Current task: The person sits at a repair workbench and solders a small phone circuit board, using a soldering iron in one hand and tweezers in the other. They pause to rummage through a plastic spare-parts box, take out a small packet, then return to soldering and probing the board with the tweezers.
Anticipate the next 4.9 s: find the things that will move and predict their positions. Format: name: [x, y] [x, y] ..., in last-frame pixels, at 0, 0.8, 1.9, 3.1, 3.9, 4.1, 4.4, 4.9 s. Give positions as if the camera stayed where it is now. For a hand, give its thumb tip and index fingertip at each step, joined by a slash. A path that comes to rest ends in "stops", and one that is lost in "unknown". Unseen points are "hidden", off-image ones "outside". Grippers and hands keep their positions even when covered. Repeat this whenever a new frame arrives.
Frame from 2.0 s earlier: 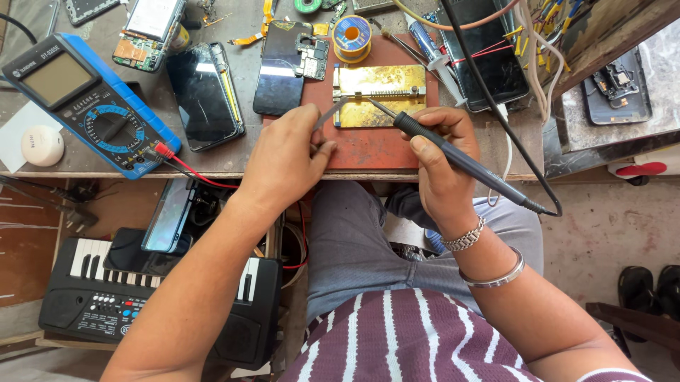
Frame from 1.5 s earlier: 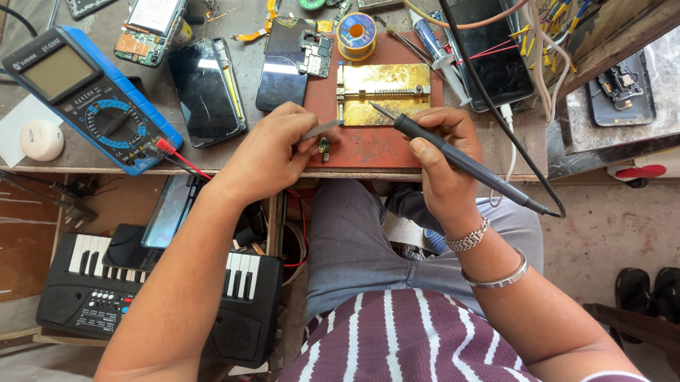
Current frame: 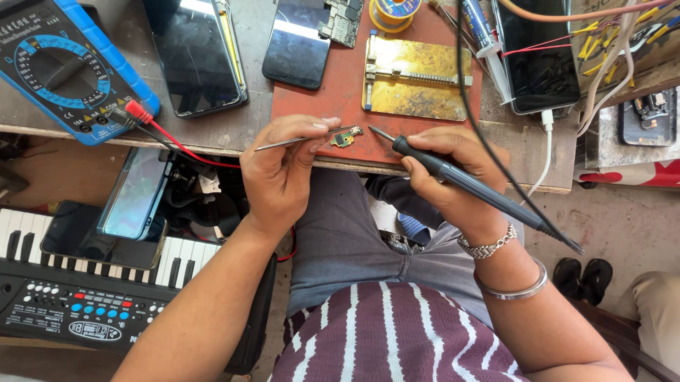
grey soldering iron: [475, 188] [478, 193] [468, 180] stops
right hand: [408, 160]/[416, 139] [410, 168]/[414, 152] [406, 161]/[409, 143] [407, 160]/[402, 141] stops

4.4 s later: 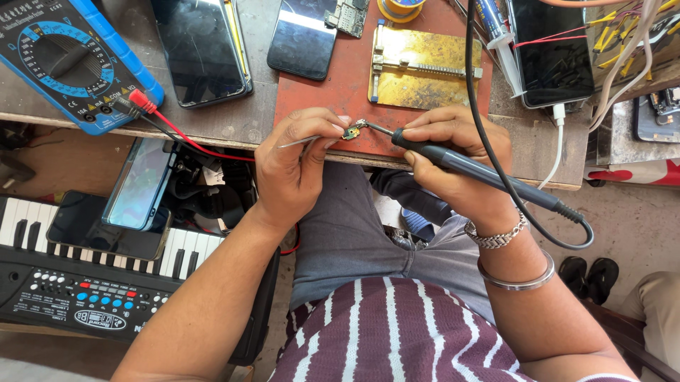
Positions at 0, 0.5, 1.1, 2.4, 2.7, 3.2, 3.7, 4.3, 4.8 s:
right hand: [411, 154]/[408, 134] [412, 153]/[409, 134] [413, 153]/[410, 133] [414, 154]/[409, 134] [412, 153]/[410, 133] [411, 153]/[410, 133] [412, 153]/[409, 133] [418, 144]/[420, 125] [417, 143]/[422, 123]

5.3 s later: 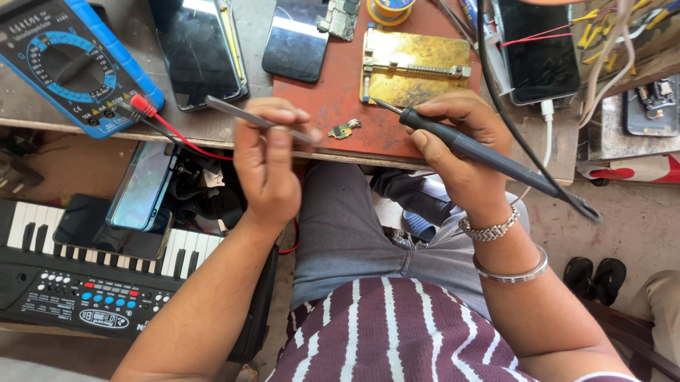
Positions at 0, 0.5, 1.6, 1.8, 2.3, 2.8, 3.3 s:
grey soldering iron: [479, 153] [485, 141] [490, 130] [514, 92] [515, 57] stops
metal tweezers: [263, 122] [313, 110] [327, 112] [316, 115] [272, 108] stops
left hand: [281, 128]/[289, 123] [335, 137]/[322, 115] [348, 130]/[322, 127] [345, 130]/[326, 123] [276, 126]/[293, 128] [280, 110]/[296, 98] [280, 110]/[296, 98]
right hand: [418, 134]/[428, 114] [428, 122]/[434, 100] [434, 113]/[434, 92] [451, 70]/[461, 55] [454, 31]/[462, 23] stops

